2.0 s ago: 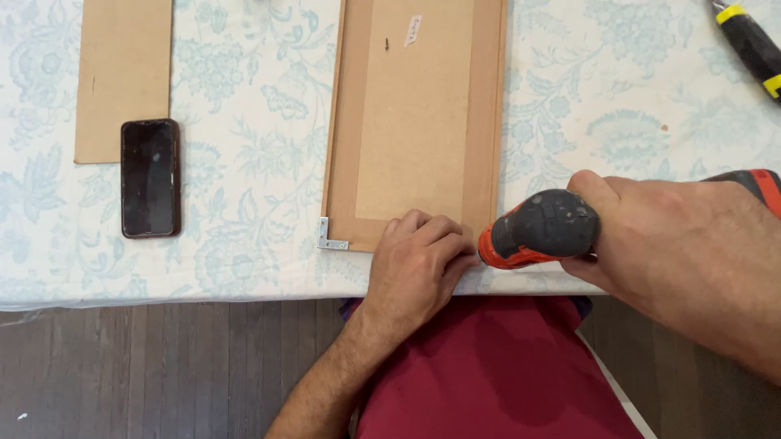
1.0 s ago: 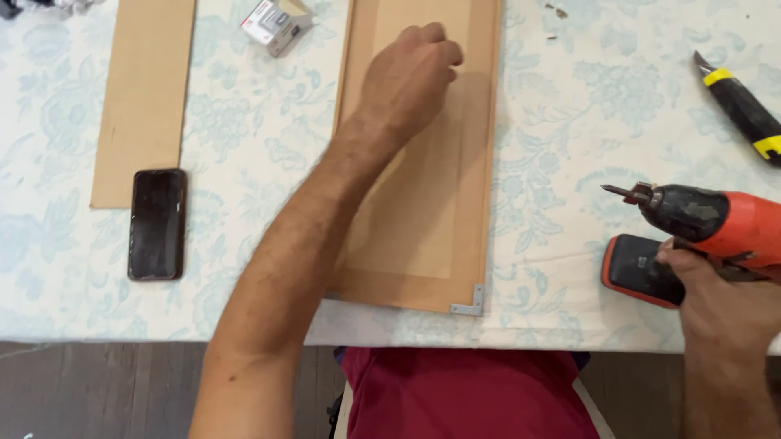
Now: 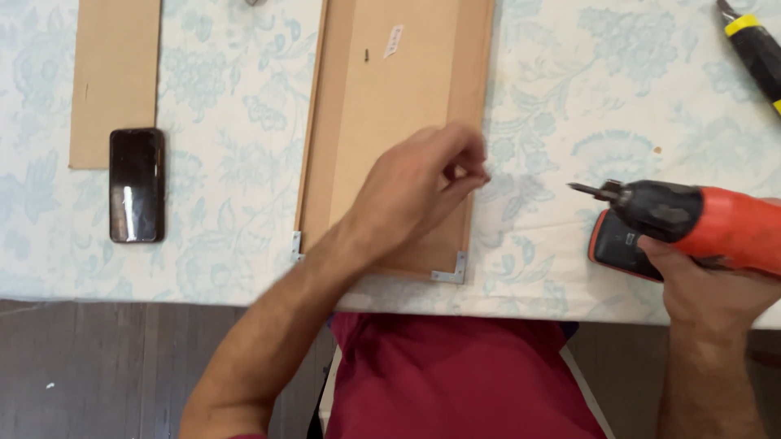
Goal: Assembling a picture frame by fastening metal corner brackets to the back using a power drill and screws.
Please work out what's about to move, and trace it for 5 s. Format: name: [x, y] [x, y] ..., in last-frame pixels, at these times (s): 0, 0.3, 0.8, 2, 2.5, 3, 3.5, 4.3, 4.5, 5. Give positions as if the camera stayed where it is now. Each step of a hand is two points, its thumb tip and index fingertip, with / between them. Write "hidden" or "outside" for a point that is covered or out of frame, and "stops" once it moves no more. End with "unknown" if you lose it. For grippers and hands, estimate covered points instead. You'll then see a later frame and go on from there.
orange and black power drill: [702, 227] [642, 246] [607, 260] [562, 292] [521, 244] [506, 240] [498, 242] [497, 254] stops
small metal screw: [486, 178] [445, 241] [432, 249] [424, 273] [428, 279] hidden hidden hidden hidden hidden
left hand: [486, 179]/[477, 164] [447, 242]/[434, 218] [430, 247]/[421, 226] [422, 275]/[422, 262] [396, 285]/[426, 270] [397, 282]/[423, 272] [397, 284]/[425, 269] [430, 281]/[432, 266] [431, 279]/[428, 269] [432, 279]/[427, 271]
right hand: [641, 221]/[693, 209] [581, 257]/[624, 231] [556, 275]/[574, 260] [576, 278]/[557, 290] [506, 278]/[515, 231] [508, 278]/[545, 231] [500, 278]/[533, 232] [501, 282]/[552, 256] [503, 280]/[554, 264] [516, 284]/[556, 258]

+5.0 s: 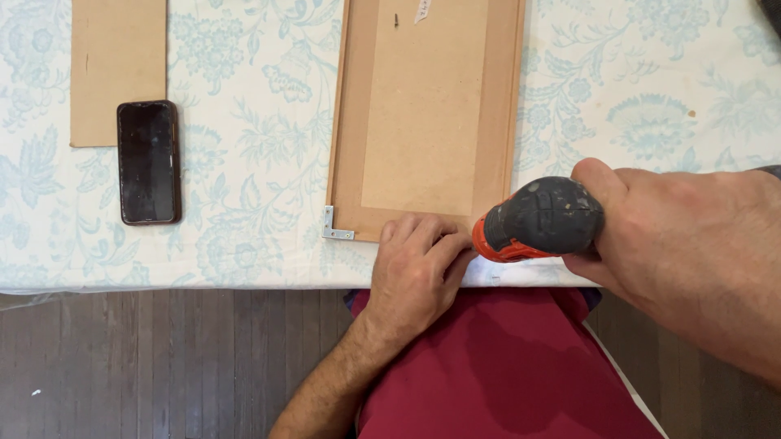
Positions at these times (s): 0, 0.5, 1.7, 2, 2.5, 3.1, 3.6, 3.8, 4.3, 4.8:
orange and black power drill: [549, 218] [552, 217] [547, 220] [547, 222] [555, 225] [574, 222] [566, 230] [561, 222] [561, 213] [553, 214]
left hand: [475, 246]/[470, 239] [475, 247]/[472, 240] [467, 248]/[462, 234] [467, 247]/[461, 236] [463, 249]/[460, 240] [456, 247]/[462, 239] [457, 248]/[463, 238] [457, 248]/[463, 241] [468, 252]/[463, 240] [465, 251]/[465, 233]
right hand: [569, 245]/[613, 215] [569, 250]/[613, 214] [563, 256]/[605, 218] [565, 255]/[607, 219] [561, 246]/[615, 227] [554, 258]/[607, 222] [578, 266]/[599, 224] [565, 255]/[591, 207] [577, 256]/[619, 209] [575, 245]/[614, 217]

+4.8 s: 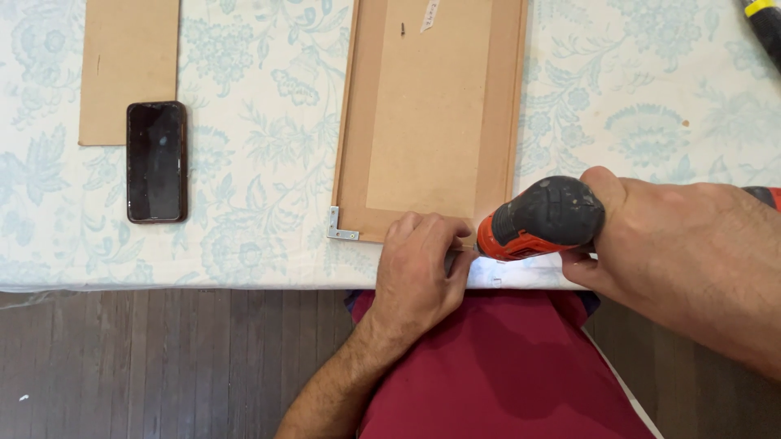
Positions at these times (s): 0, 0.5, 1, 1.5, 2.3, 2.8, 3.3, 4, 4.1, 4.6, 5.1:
orange and black power drill: [552, 217] [553, 220] [628, 192] outside outside [769, 201] [736, 163] [639, 194] [645, 195] [634, 213] [610, 139]
small metal screw: hidden hidden hidden hidden hidden hidden hidden [477, 192] [478, 192] [484, 201] [498, 202]
left hand: [466, 253]/[466, 235] [463, 253]/[465, 236] [478, 254]/[474, 243] [538, 146]/[510, 120] outside outside [467, 142]/[471, 139] [477, 197]/[478, 201] [475, 194]/[475, 193] [478, 202]/[481, 202] [491, 205]/[500, 202]
right hand: [573, 248]/[610, 220] [572, 253]/[611, 223] [608, 256]/[636, 175] outside/[780, 158] [737, 195]/[722, 197] [710, 200]/[722, 187] [678, 179]/[704, 168] [606, 224]/[622, 192] [599, 220]/[613, 199] [621, 226]/[624, 193] [594, 175]/[570, 138]

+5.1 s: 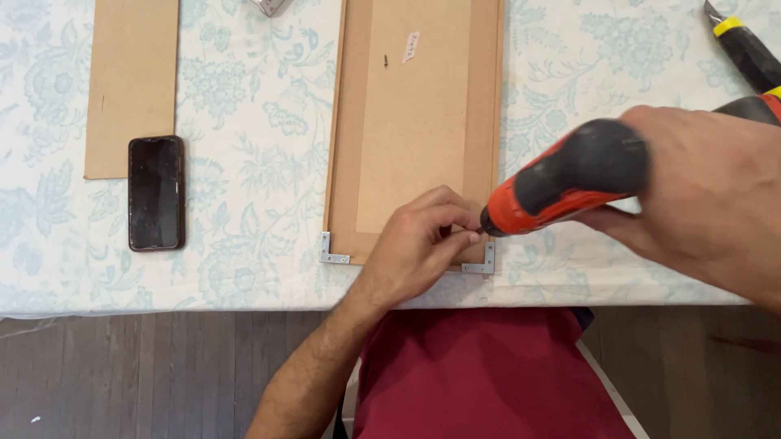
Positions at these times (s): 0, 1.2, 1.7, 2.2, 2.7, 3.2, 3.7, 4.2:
orange and black power drill: [580, 173] [522, 202] [526, 211] [533, 212] [537, 219] [537, 215] [542, 220] [543, 224]
left hand: [473, 235]/[481, 232] [479, 242]/[494, 236] [480, 240]/[490, 242] [486, 244]/[494, 243] [510, 286]/[505, 178] [516, 264]/[517, 199] [522, 266]/[529, 203] [522, 269]/[529, 206]
right hand: [567, 207]/[543, 172] [541, 209]/[580, 184] [563, 199]/[602, 206] [561, 215]/[605, 205] [546, 253]/[571, 201] [566, 271]/[576, 199] [575, 252]/[614, 243] [579, 250]/[617, 249]

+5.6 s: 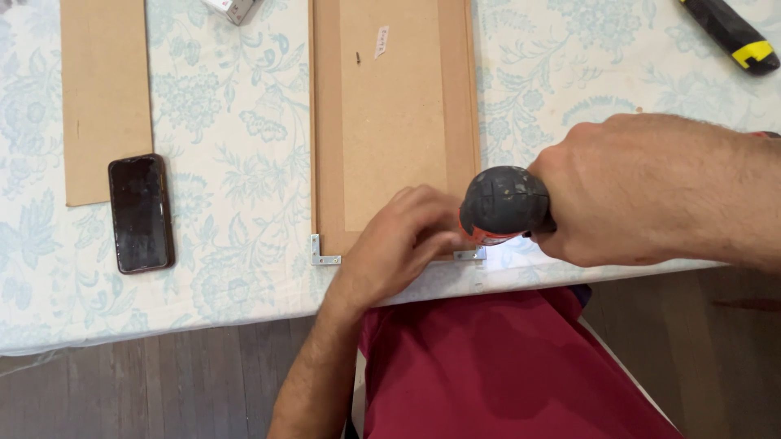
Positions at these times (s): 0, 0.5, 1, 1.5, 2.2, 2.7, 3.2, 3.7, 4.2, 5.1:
orange and black power drill: [506, 205] [509, 201] [510, 201] [514, 200] [514, 202] [514, 207] [675, 96] [559, 216] [543, 218] [519, 224]
left hand: [465, 235]/[476, 234] [456, 234]/[473, 241] [461, 261]/[473, 240] [469, 262]/[471, 236] [468, 260]/[474, 234] [467, 263]/[474, 232] [443, 269]/[456, 232] [437, 261]/[461, 230] [435, 262]/[456, 231] [439, 255]/[450, 234]
right hand: [546, 221]/[581, 224] [548, 220]/[584, 218] [549, 221]/[583, 217] [553, 220]/[586, 213] [559, 223]/[588, 221] [544, 238]/[573, 220] [695, 183]/[701, 164] [559, 259]/[588, 243] [546, 260]/[570, 241] [526, 250]/[518, 221]

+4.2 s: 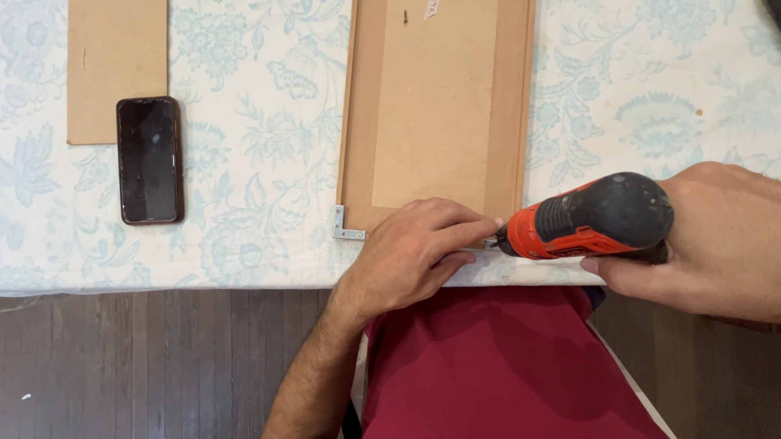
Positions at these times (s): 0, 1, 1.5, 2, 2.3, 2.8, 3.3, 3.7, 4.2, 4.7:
orange and black power drill: [592, 219] [568, 223] [570, 227] [650, 180] [693, 155] [677, 167] [664, 172] [668, 170] [675, 167] [702, 142]
wooden picture frame: [438, 73] [438, 73] [438, 73] [438, 73] [438, 73] [438, 73] [438, 73] [438, 73] [431, 55] [418, 161]
left hand: [470, 254]/[498, 223] [477, 246]/[492, 225] [479, 245]/[490, 226] [491, 254]/[493, 221] [495, 249]/[488, 243] [376, 66]/[384, 60] [413, 15]/[412, 28] outside [510, 26]/[504, 47] [506, 188]/[493, 176]
right hand: [591, 264]/[617, 247] [575, 252]/[565, 220] [583, 256]/[590, 237] unknown

